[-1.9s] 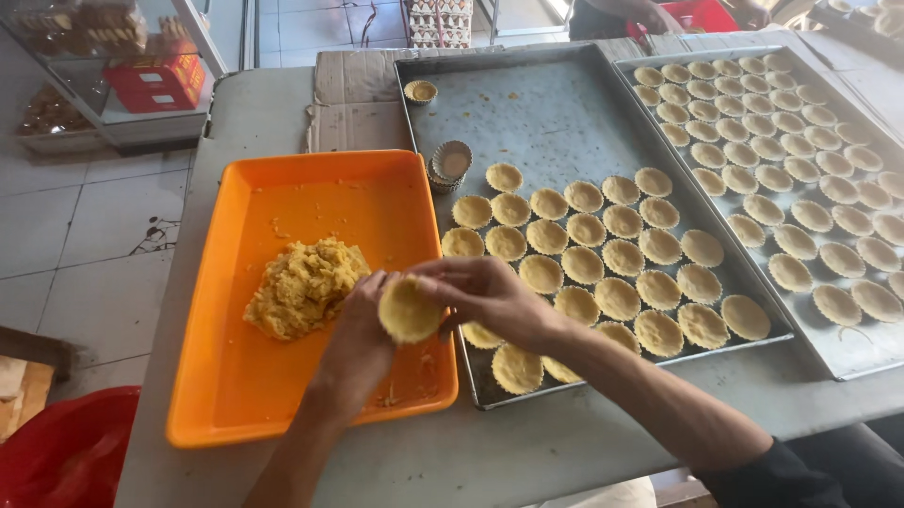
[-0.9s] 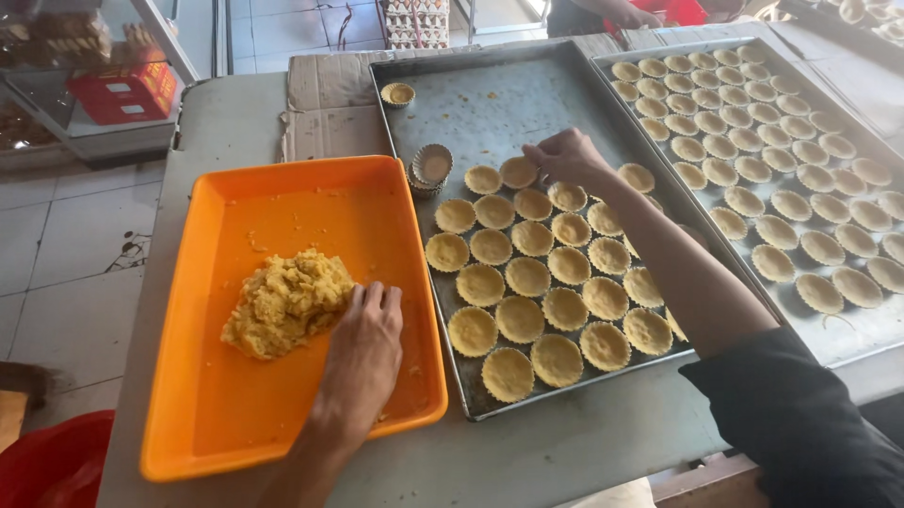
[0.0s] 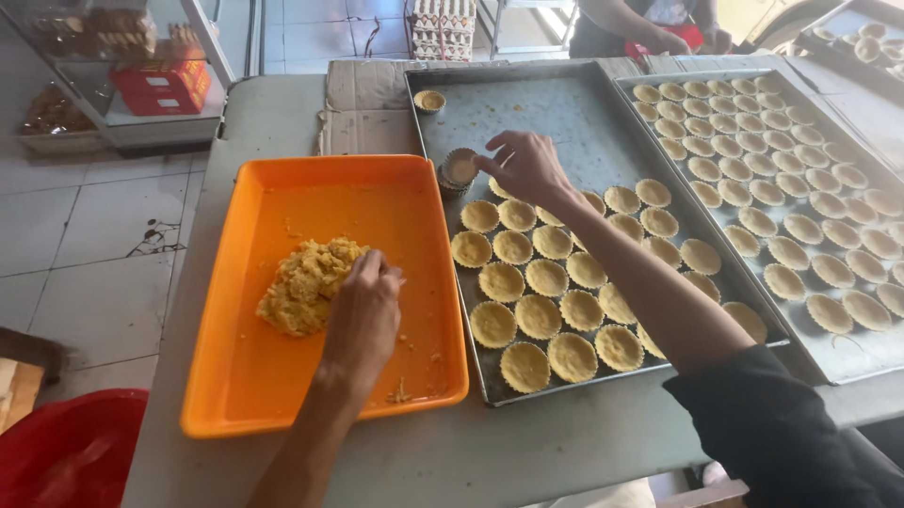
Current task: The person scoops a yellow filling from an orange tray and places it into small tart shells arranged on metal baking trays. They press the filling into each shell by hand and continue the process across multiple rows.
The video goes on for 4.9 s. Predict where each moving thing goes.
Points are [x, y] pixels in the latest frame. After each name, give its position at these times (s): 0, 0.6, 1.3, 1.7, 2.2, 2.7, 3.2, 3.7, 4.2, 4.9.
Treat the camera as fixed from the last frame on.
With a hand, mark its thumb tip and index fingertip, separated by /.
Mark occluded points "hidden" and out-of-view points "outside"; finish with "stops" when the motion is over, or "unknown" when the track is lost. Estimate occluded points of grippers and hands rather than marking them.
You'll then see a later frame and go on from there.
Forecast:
fluted metal tart mold: [460, 167] [426, 186] [434, 305] [444, 300] [443, 302] [452, 287] [458, 286] [463, 281] [464, 276] [470, 281]
small lump of yellow dough: hidden hidden hidden [377, 254] [435, 274] [444, 284] [451, 282] [458, 281] [460, 276] [465, 282]
left hand: [395, 288]/[396, 281] [365, 270]/[373, 253] [382, 296]/[387, 276] [390, 251]/[388, 242] [448, 283]/[454, 251] [454, 302]/[470, 245] [459, 296]/[446, 210] [472, 279]/[468, 301] [465, 267]/[463, 295] [455, 268]/[456, 310]
right hand: [477, 162]/[487, 148] [442, 174]/[444, 169] [439, 302]/[429, 289] [441, 308]/[441, 304] [446, 279]/[432, 297] [450, 265]/[436, 272] [445, 290]/[432, 280] [460, 286]/[442, 276] [461, 277]/[452, 284] [461, 295]/[455, 284]

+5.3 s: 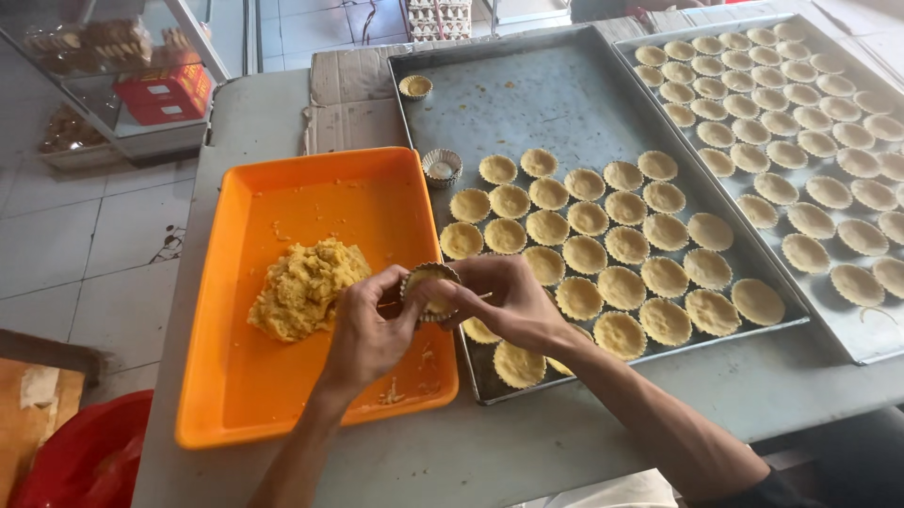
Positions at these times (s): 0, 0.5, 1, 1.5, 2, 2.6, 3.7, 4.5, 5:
fluted metal tart mold: [431, 292] [447, 292] [448, 292] [447, 286] [428, 291] [431, 292] [437, 292] [314, 219] [318, 235]
small lump of yellow dough: [431, 292] [446, 293] [447, 295] [447, 286] [430, 292] [433, 294] [437, 292] [316, 219] [318, 235]
left hand: [439, 279]/[429, 302] [428, 266]/[441, 316] [428, 273]/[440, 327] [418, 271]/[430, 316] [422, 271]/[427, 301] [427, 274]/[425, 310] [442, 288]/[436, 306] [310, 208]/[320, 206] [337, 225]/[336, 213]
right hand: [432, 288]/[416, 275] [442, 284]/[436, 290] [439, 277]/[431, 286] [433, 303]/[430, 291] [431, 283]/[412, 285] [444, 288]/[432, 291] [429, 278]/[424, 280] [368, 313]/[376, 284] [362, 294]/[378, 295]

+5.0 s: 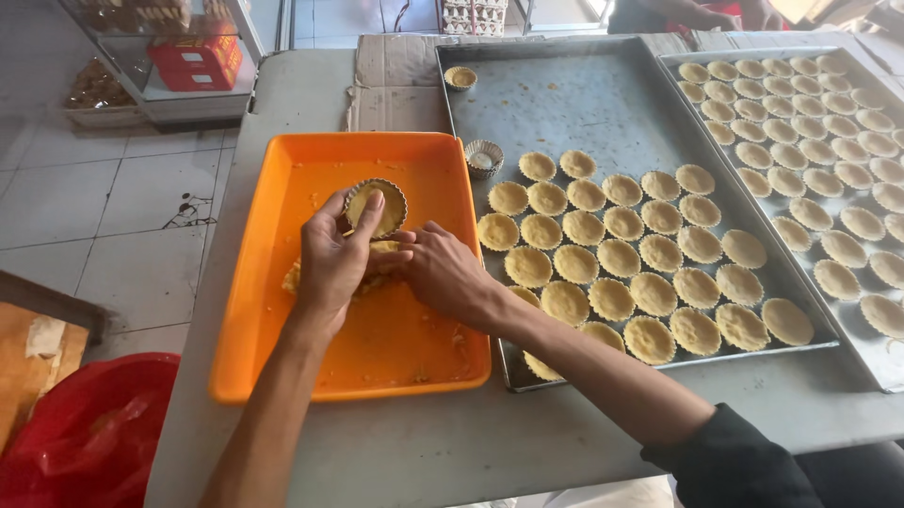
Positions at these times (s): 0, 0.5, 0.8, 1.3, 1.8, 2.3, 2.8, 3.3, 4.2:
fluted metal tart mold: [374, 207] [382, 215] [379, 214] [481, 293] [506, 329] [503, 339] [521, 301] [543, 285] [548, 295]
small lump of yellow dough: [374, 207] [382, 215] [379, 214] [481, 293] [506, 329] [503, 339] [521, 301] [543, 282] [548, 292]
left hand: [395, 199]/[392, 188] [402, 207]/[398, 191] [381, 201]/[386, 193] [489, 263]/[506, 276] [504, 282]/[512, 334] [510, 294]/[517, 340] [524, 292]/[518, 249] [539, 317]/[550, 297] [534, 340]/[547, 322]
right hand: [400, 273]/[415, 277] [402, 277]/[415, 281] [403, 280]/[422, 280] [500, 292]/[494, 287] [521, 342]/[512, 329] [521, 359]/[514, 346] [543, 314]/[534, 300] [564, 317]/[558, 309] [568, 318]/[556, 310]

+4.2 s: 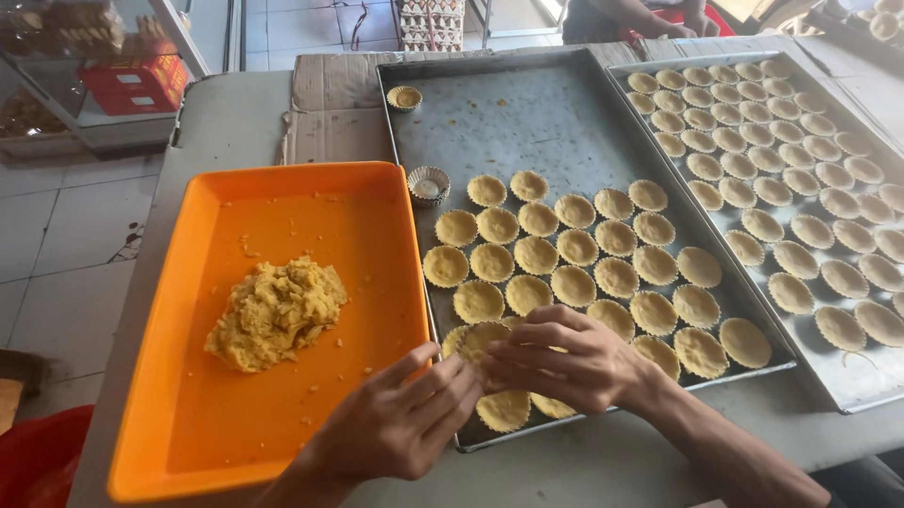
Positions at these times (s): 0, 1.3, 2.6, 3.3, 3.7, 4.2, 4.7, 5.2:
left hand: [464, 408]/[481, 381] [460, 391]/[473, 370] [461, 391]/[467, 376] [451, 375]/[459, 363] [455, 388]/[468, 368] [451, 382]/[460, 366] [454, 376]/[461, 363] [456, 390]/[460, 368]
right hand: [508, 371]/[493, 364] [504, 378]/[487, 364] [500, 377]/[487, 368] [503, 379]/[487, 367] [500, 384]/[484, 367] [499, 374]/[484, 359] [491, 384]/[484, 365] [493, 385]/[474, 371]

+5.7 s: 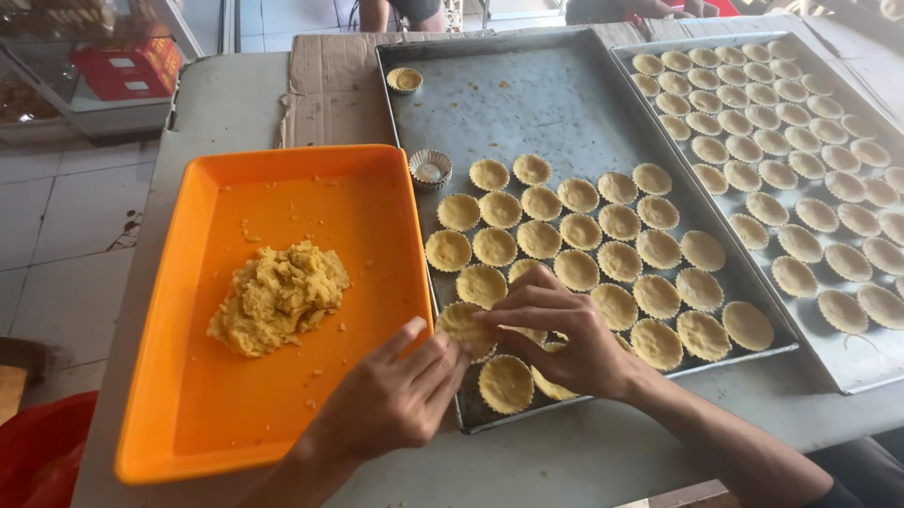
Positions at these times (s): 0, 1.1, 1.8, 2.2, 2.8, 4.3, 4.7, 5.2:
fluted metal tart mold: [466, 330] [474, 330] stops
small lump of yellow dough: [466, 329] [474, 328] stops
left hand: [462, 364]/[463, 349] [460, 379]/[464, 360] [472, 384]/[496, 355] [466, 383]/[488, 352] [464, 387]/[485, 358] [460, 386]/[468, 363] stops
right hand: [489, 344]/[477, 315] [498, 362]/[491, 347] [507, 362]/[502, 361] [511, 365]/[494, 352] [516, 356]/[499, 349] [492, 371]/[487, 354] [491, 378]/[484, 349] [499, 383]/[495, 351]

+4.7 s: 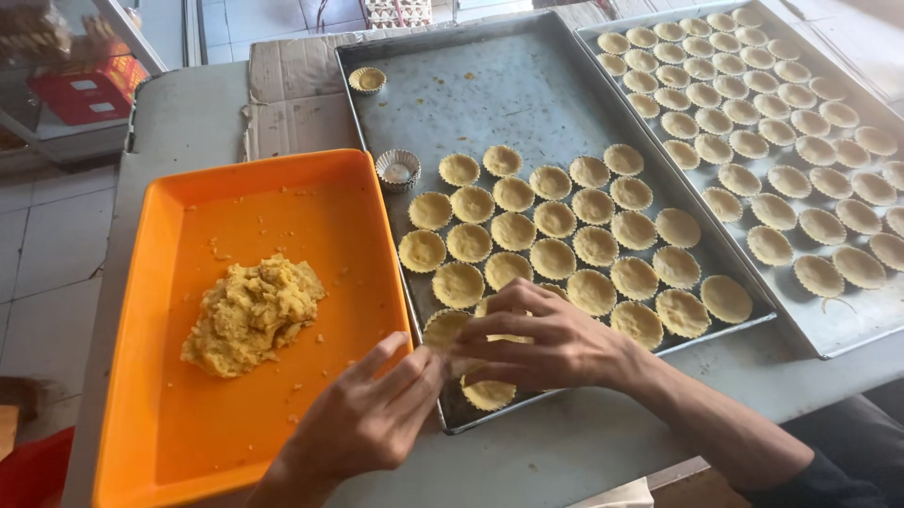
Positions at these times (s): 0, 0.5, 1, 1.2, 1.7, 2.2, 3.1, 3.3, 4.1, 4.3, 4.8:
right hand: [468, 378]/[456, 351] [474, 384]/[467, 352] [475, 358]/[462, 351] [479, 363]/[465, 358] [478, 363]/[467, 359] [483, 360]/[469, 357] [482, 372]/[469, 367] [483, 371]/[469, 361] [484, 372]/[462, 369] [476, 374]/[465, 371] [486, 371]/[464, 368]

